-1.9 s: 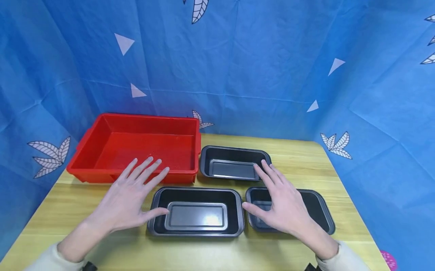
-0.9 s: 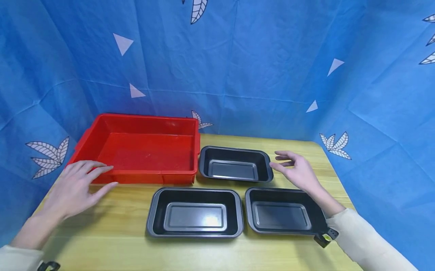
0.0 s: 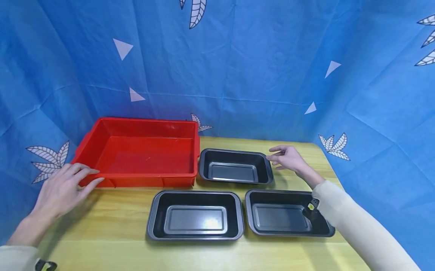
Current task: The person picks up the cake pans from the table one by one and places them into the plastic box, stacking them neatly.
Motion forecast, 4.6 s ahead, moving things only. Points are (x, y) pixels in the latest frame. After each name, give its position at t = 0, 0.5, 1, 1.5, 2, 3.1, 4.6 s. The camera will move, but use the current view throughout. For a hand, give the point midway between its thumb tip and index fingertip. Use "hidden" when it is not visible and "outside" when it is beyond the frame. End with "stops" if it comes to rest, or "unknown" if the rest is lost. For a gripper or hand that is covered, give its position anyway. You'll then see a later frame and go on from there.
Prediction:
dark metal loaf pan: (236, 166) (236, 166) (237, 166) (237, 167) (240, 166) (246, 155) (204, 136)
right hand: (268, 153) (265, 156) (262, 156) (262, 157) (267, 155) (277, 148) (239, 127)

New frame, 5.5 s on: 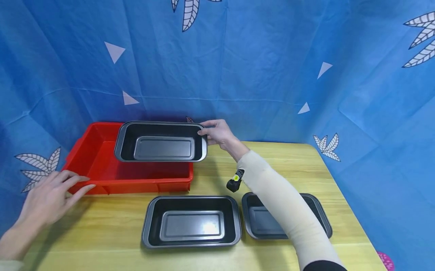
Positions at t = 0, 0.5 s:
dark metal loaf pan: (162, 142) (146, 146)
right hand: (199, 129) (186, 131)

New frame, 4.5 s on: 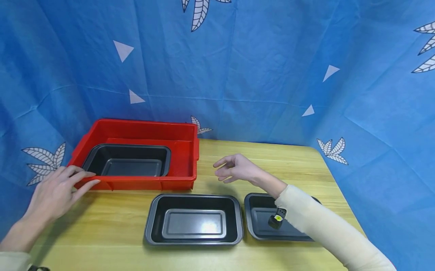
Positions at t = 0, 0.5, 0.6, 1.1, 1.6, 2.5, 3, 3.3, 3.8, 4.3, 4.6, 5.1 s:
dark metal loaf pan: (194, 219) (194, 219) (194, 219) (194, 219) (189, 221) (188, 222) (189, 215) (191, 208) (190, 190) (183, 177) (176, 170) (164, 158)
right hand: (217, 171) (225, 186) (224, 188) (225, 195) (220, 195) (221, 198) (224, 193) (227, 186) (228, 171) (222, 160) (215, 153) (202, 144)

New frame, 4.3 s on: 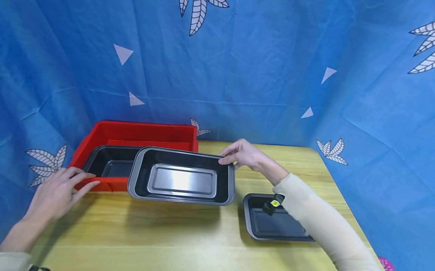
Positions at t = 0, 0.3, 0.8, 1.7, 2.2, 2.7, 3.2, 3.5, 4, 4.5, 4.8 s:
dark metal loaf pan: (181, 176) (175, 169) (163, 157) (142, 151) (131, 155) (128, 157) (127, 159) (128, 161) stops
right hand: (220, 160) (213, 153) (201, 144) (179, 138) (168, 140) (163, 141) (162, 143) (164, 145) (164, 144) (175, 142) (184, 143)

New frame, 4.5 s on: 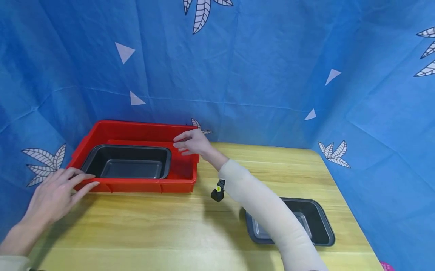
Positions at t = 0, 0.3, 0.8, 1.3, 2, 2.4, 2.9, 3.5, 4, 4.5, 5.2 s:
right hand: (176, 142) (185, 143) (203, 151) (230, 162) (274, 175) (302, 180) (323, 189) (322, 206) (320, 209) stops

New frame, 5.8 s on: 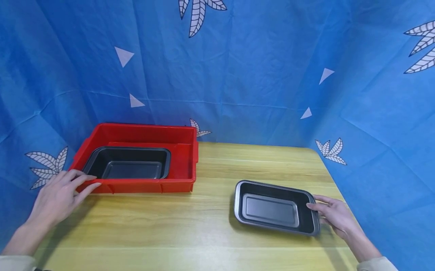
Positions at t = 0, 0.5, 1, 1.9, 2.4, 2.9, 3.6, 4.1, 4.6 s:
dark metal loaf pan: (276, 208) (265, 198) (254, 191) (236, 177) (221, 166) (205, 156) (181, 147) (167, 145) (155, 146)
right hand: (310, 199) (299, 192) (288, 184) (273, 169) (260, 158) (245, 149) (222, 139) (208, 137) (196, 137)

